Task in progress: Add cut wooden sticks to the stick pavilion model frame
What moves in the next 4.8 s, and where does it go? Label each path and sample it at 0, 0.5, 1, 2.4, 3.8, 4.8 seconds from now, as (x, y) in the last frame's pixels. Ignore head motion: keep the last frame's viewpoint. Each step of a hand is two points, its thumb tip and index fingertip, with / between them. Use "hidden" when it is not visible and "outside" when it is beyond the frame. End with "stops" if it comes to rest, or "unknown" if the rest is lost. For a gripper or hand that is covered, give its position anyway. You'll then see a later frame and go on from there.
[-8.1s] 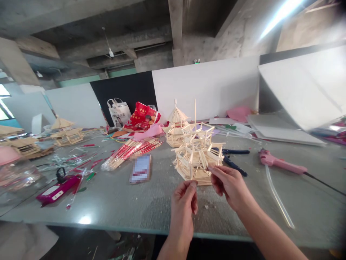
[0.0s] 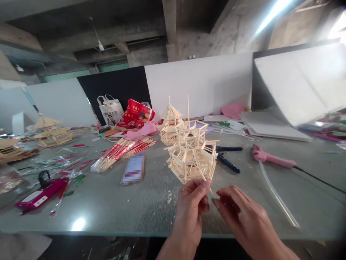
short wooden stick: (203, 177) (205, 160) (200, 157) stops
left hand: (209, 181)/(208, 186) (195, 177)/(196, 176) (193, 180)/(194, 181) (186, 173)/(187, 172) (199, 168)/(202, 141) (193, 163)/(201, 143)
right hand: (217, 206)/(216, 201) (208, 169)/(209, 180) (203, 164)/(205, 176) (202, 166)/(204, 175) (205, 164)/(206, 176) (203, 169)/(199, 157)

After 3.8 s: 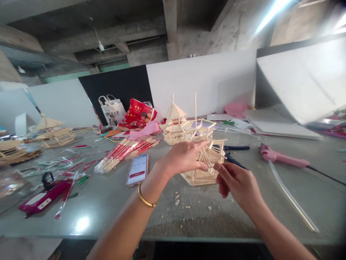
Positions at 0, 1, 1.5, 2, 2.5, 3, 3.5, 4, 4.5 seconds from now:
left hand: (209, 170)/(211, 141) (203, 164)/(210, 143) (207, 168)/(211, 143) (208, 168)/(210, 145) (210, 170)/(211, 148) (207, 167)/(208, 142) (186, 171)/(190, 173) (185, 202)/(189, 211) (189, 201)/(188, 207)
right hand: (216, 165)/(217, 177) (213, 170)/(208, 158) (213, 171)/(207, 158) (214, 172)/(209, 159) (214, 172)/(209, 160) (215, 173)/(211, 160) (227, 189)/(221, 174) (222, 198)/(228, 207) (222, 200)/(230, 212)

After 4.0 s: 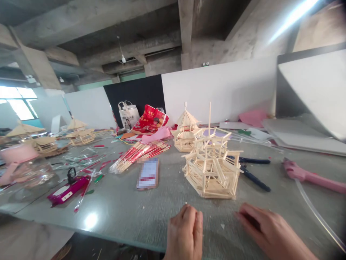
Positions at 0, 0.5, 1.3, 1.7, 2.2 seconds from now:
left hand: (196, 214)/(199, 226) (200, 214)/(198, 221) (198, 213)/(196, 219) stops
right hand: (237, 217)/(245, 228) (237, 220)/(247, 235) (237, 227)/(251, 245) stops

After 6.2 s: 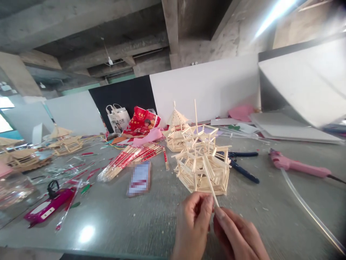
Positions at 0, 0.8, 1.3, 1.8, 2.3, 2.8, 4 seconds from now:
left hand: (211, 197)/(215, 209) (208, 189)/(211, 201) (208, 187)/(211, 199) (209, 187)/(211, 198) (209, 185)/(213, 197) (210, 183)/(214, 193) (211, 180)/(214, 183)
right hand: (215, 208)/(219, 235) (212, 207)/(215, 230) (212, 205)/(215, 227) (214, 203)/(214, 225) (214, 203)/(214, 224) (216, 201)/(216, 223) (218, 199)/(215, 220)

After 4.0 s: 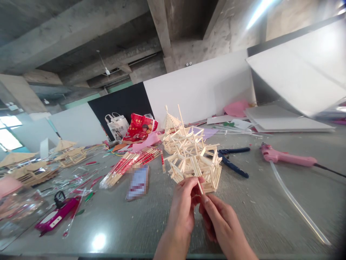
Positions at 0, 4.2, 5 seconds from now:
dark blue cutting pliers: (228, 157) (181, 214) (173, 207)
long wooden stick: (198, 181) (162, 187) hidden
left hand: (197, 179)/(202, 181) (156, 203)/(158, 194) (158, 205)/(161, 210)
right hand: (202, 195)/(202, 215) (199, 227)/(202, 233) (176, 213)/(194, 229)

